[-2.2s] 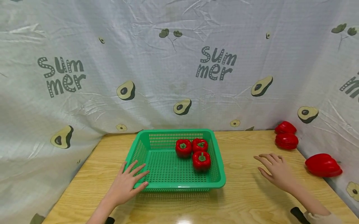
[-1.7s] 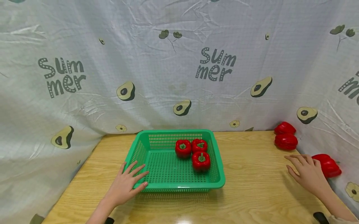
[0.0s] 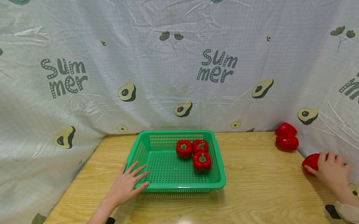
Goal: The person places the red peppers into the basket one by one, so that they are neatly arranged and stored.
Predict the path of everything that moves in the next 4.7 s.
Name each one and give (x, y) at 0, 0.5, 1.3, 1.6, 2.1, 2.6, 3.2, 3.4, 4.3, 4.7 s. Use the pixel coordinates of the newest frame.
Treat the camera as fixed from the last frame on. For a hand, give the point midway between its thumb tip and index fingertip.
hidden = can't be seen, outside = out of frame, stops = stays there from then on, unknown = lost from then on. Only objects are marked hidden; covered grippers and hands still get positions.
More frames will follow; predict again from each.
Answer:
red bell pepper: (318, 164) (314, 164) (304, 163) (295, 161) (275, 158) (258, 156) (245, 154) (241, 153) (216, 152) (204, 150)
right hand: (313, 165) (305, 161) (295, 158) (287, 157) (268, 155) (252, 154) (238, 153) (233, 153) (207, 152) (195, 151)

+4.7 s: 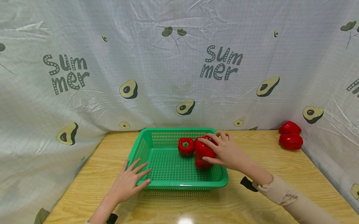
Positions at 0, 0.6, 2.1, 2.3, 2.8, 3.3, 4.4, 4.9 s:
red bell pepper: (206, 148) (190, 149) (186, 157) (186, 158) stops
right hand: (198, 149) (182, 149) (178, 159) (178, 161) (178, 162) (178, 163) (189, 154) (209, 152)

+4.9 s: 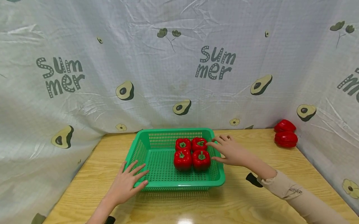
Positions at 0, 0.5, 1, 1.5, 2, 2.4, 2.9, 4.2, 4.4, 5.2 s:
red bell pepper: (286, 139) (286, 139) (286, 139) (286, 139) (286, 139) (285, 140) (284, 141) (276, 145) stops
right hand: (206, 152) (225, 151) (247, 148) (265, 143) (279, 138) (283, 137) (281, 139) (270, 144) stops

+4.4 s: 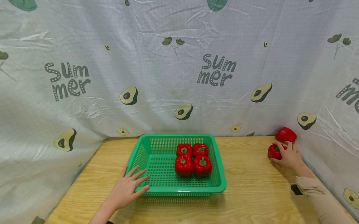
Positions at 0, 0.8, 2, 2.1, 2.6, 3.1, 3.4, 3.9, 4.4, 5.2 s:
red bell pepper: (277, 152) (276, 152) (264, 151) (262, 151) (252, 153) (242, 153) (233, 153) (216, 152) (199, 148) (178, 145)
right hand: (270, 151) (269, 150) (255, 151) (254, 151) (244, 153) (233, 155) (225, 155) (206, 155) (189, 151) (169, 146)

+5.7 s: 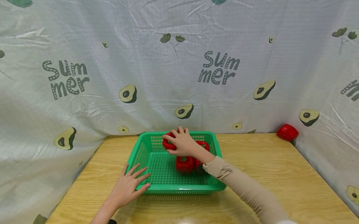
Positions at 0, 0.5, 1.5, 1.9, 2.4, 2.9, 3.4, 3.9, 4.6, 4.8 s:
red bell pepper: (171, 142) (169, 146) (169, 151) stops
right hand: (162, 143) (160, 147) (160, 152) (160, 151) (161, 150) (163, 148) (169, 145) (183, 150) (216, 148) (225, 146)

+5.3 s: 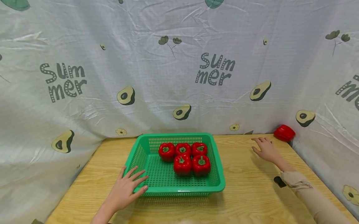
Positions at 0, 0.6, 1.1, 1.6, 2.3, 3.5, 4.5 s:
red bell pepper: (284, 133) (284, 133) (284, 133) (284, 132) (286, 134) (272, 137) (271, 142)
right hand: (249, 143) (270, 140) (278, 136) (276, 136) (278, 140) (263, 136) (265, 141)

